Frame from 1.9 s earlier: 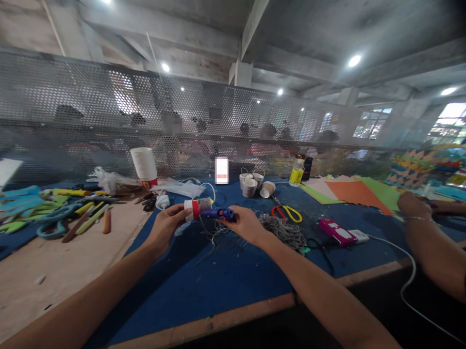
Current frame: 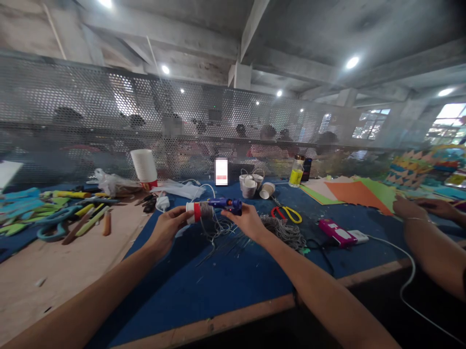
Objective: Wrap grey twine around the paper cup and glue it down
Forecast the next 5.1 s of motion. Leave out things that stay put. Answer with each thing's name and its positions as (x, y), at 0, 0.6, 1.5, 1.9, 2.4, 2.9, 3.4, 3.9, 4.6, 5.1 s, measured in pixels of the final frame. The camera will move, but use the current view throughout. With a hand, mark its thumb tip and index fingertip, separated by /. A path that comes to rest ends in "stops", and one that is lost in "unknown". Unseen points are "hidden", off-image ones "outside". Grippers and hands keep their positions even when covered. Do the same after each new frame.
red and white paper cup with twine wrapping: (199, 211) (203, 212) (205, 211) (209, 220) (212, 223) (214, 224) stops
grey twine strand: (215, 234) (215, 234) (214, 233) (217, 234) (218, 237) (220, 240) (220, 241) stops
left hand: (197, 211)/(196, 209) (198, 212)/(198, 210) (202, 214)/(201, 211) (209, 221)/(211, 217) (211, 223)/(213, 221) (211, 225)/(213, 223) stops
right hand: (223, 211)/(228, 211) (241, 215)/(242, 207) (212, 226)/(212, 226) (216, 217)/(217, 217) (219, 213)/(220, 215) stops

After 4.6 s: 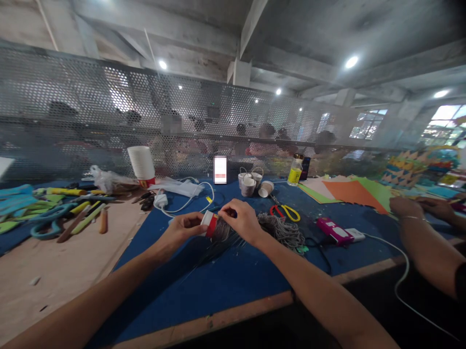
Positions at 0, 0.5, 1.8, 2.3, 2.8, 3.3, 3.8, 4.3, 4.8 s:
red and white paper cup with twine wrapping: (214, 227) (214, 226) (211, 218) (208, 215) (207, 215) (203, 213) stops
blue hot glue gun: (230, 211) (230, 211) (230, 211) (230, 211) (230, 211) (233, 208) (240, 194) (230, 198) (228, 200)
grey twine strand: (220, 242) (220, 242) (218, 235) stops
left hand: (210, 226)/(212, 223) (210, 226)/(211, 224) (206, 219)/(208, 217) (202, 214)/(203, 213) (203, 215)/(200, 216) (199, 211)/(198, 214) (199, 212)/(199, 212) (202, 215)/(201, 214) (201, 213)/(198, 211)
right hand: (219, 213)/(222, 215) (220, 213)/(222, 215) (227, 202)/(224, 205) (215, 219)/(218, 205) (220, 211)/(221, 210) (239, 211)/(243, 206) (238, 200)/(241, 192) (223, 206)/(225, 205) (221, 210)/(221, 208)

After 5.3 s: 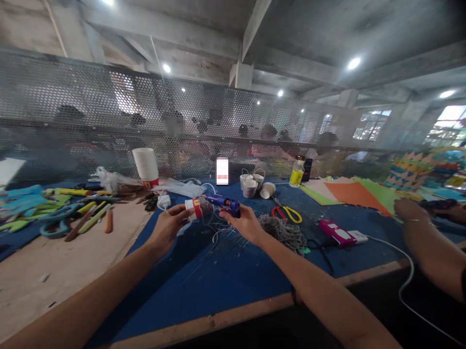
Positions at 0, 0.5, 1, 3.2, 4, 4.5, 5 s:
right hand: (219, 214)/(222, 213) (217, 221)/(221, 219) (218, 220)/(223, 219) (219, 220)/(227, 220) stops

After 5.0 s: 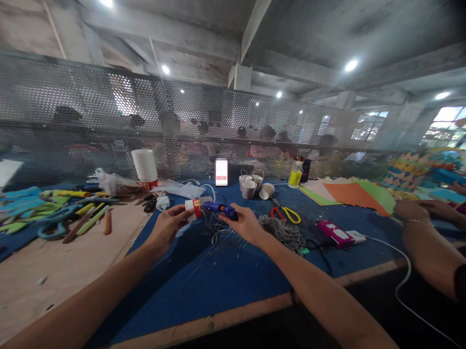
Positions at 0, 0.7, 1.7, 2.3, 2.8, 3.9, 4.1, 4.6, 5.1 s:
red and white paper cup with twine wrapping: (198, 208) (199, 206) (200, 207) (203, 210) (202, 207) (203, 207) (204, 209) (211, 218) (214, 225)
blue hot glue gun: (221, 208) (221, 208) hidden (236, 206) (243, 211) stops
grey twine strand: (216, 235) (216, 235) (216, 235) (216, 235) (217, 234) (211, 225) (216, 231) (220, 233) (226, 232)
left hand: (197, 209)/(196, 208) (198, 210)/(197, 209) (200, 211)/(199, 210) (200, 212)/(200, 210) (199, 211)/(198, 209) (199, 210)/(197, 208) (201, 211)/(199, 210) (208, 220)/(209, 217) (211, 225)/(211, 225)

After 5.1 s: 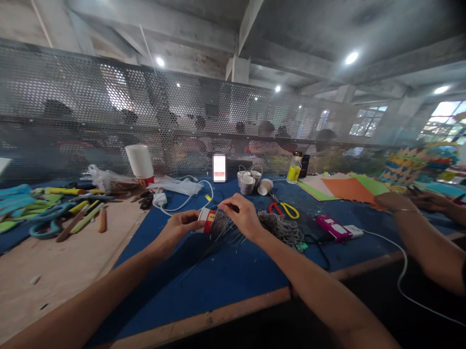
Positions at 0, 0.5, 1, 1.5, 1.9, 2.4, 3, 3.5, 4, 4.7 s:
red and white paper cup with twine wrapping: (211, 222) (212, 224) (212, 223) (213, 223) (213, 223) (214, 224) (213, 225) (212, 224) (207, 211) (206, 207)
left hand: (209, 221)/(209, 222) (209, 224)/(209, 223) (208, 225)/(208, 223) (207, 224)/(208, 223) (208, 224)/(209, 223) (208, 224)/(209, 223) (208, 225)/(210, 222) (206, 220)/(207, 220) (198, 211)/(201, 208) (198, 211)/(198, 208)
right hand: (220, 205)/(219, 208) (221, 205)/(221, 208) (222, 205)/(222, 209) (222, 205)/(223, 210) (222, 206)/(223, 210) (221, 209)/(222, 212) (221, 212)/(221, 215) (222, 210)/(221, 214) (226, 209)/(227, 212) (228, 199)/(224, 195)

